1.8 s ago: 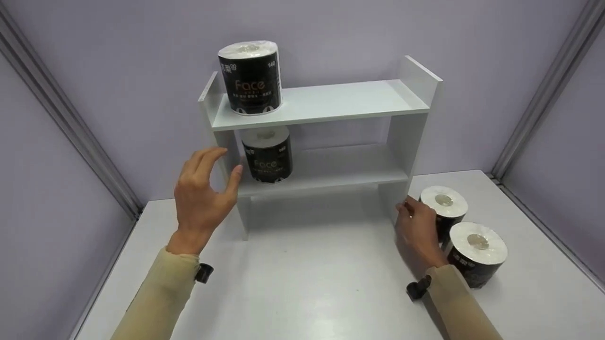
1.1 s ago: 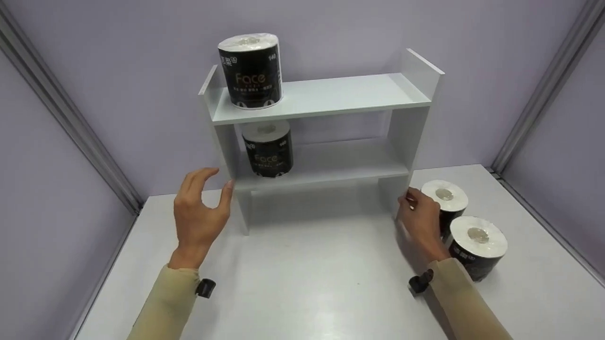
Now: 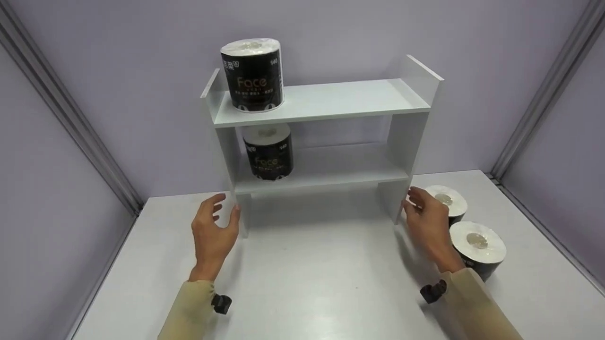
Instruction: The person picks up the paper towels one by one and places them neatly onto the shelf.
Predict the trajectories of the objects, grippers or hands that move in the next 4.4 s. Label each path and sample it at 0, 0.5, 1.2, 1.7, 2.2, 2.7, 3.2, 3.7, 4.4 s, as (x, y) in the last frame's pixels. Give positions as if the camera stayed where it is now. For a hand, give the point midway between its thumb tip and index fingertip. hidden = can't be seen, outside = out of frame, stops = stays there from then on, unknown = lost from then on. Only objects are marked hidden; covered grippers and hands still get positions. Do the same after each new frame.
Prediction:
left hand: (234, 199) (240, 206) (245, 212) stops
right hand: (406, 193) (409, 193) (414, 197) (425, 201) (438, 211) (448, 218) (458, 227) (471, 237) (469, 246)

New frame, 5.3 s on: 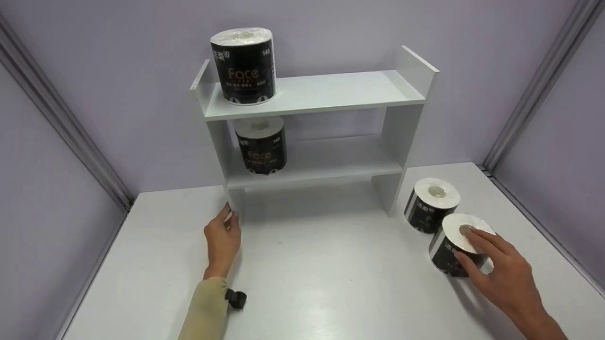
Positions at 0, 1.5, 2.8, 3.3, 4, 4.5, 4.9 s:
paper roll in black wrapper: (461, 245) (461, 243) (456, 234) (456, 230) (446, 225) (437, 222) (430, 217)
right hand: (458, 242) (456, 242) (454, 233) (453, 229) (447, 225) (437, 222) (429, 217)

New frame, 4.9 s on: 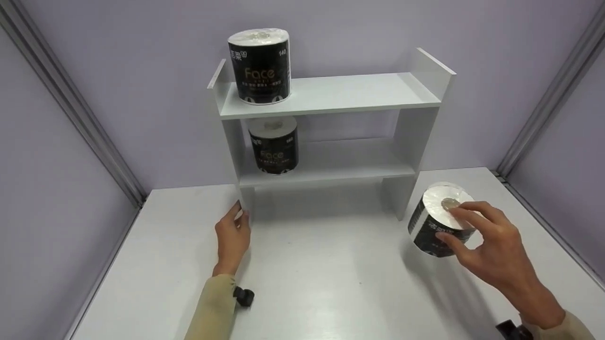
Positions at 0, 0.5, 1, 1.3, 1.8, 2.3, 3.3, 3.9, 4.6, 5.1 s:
paper roll in black wrapper: (443, 221) (438, 214) (432, 207) (426, 204) (423, 199) (423, 193) (415, 185) (411, 180) (408, 175) (406, 169)
right hand: (442, 221) (440, 214) (434, 209) (429, 206) (424, 200) (424, 194) (414, 186) (410, 180) (407, 175) (405, 168)

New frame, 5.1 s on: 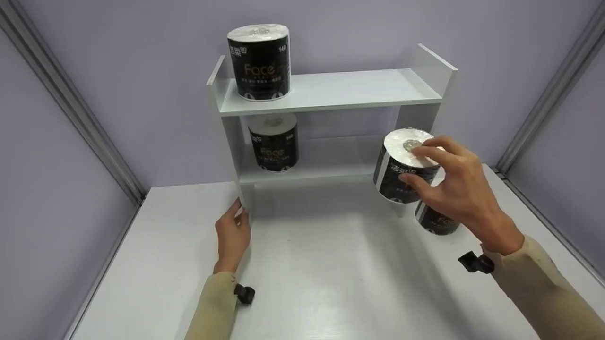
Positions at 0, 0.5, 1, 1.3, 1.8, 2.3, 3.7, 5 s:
paper roll in black wrapper: (406, 166) (404, 159) (399, 155) (397, 151) (393, 149) (388, 149) stops
right hand: (406, 165) (404, 158) (397, 153) (395, 149) (391, 144) (384, 143) (379, 141) (389, 148)

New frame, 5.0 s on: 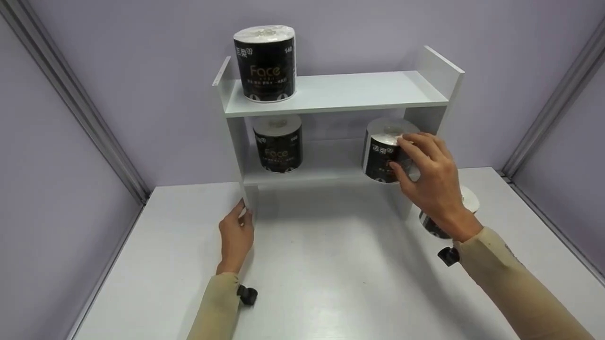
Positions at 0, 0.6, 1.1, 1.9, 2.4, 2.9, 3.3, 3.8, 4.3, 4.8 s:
paper roll in black wrapper: (390, 150) (390, 149) (387, 146) (387, 144) (387, 143) (386, 141) stops
right hand: (395, 151) (392, 150) (390, 145) (391, 146) (391, 144) (390, 141) (387, 139) (387, 140) (390, 147) (403, 155)

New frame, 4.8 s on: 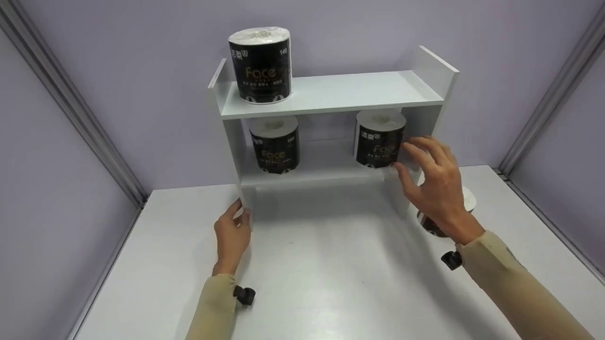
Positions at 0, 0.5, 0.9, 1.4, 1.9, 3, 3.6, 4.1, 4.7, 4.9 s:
right hand: (399, 154) (411, 161) (420, 165) (427, 170) (440, 177) (455, 195) (449, 200) (444, 202) stops

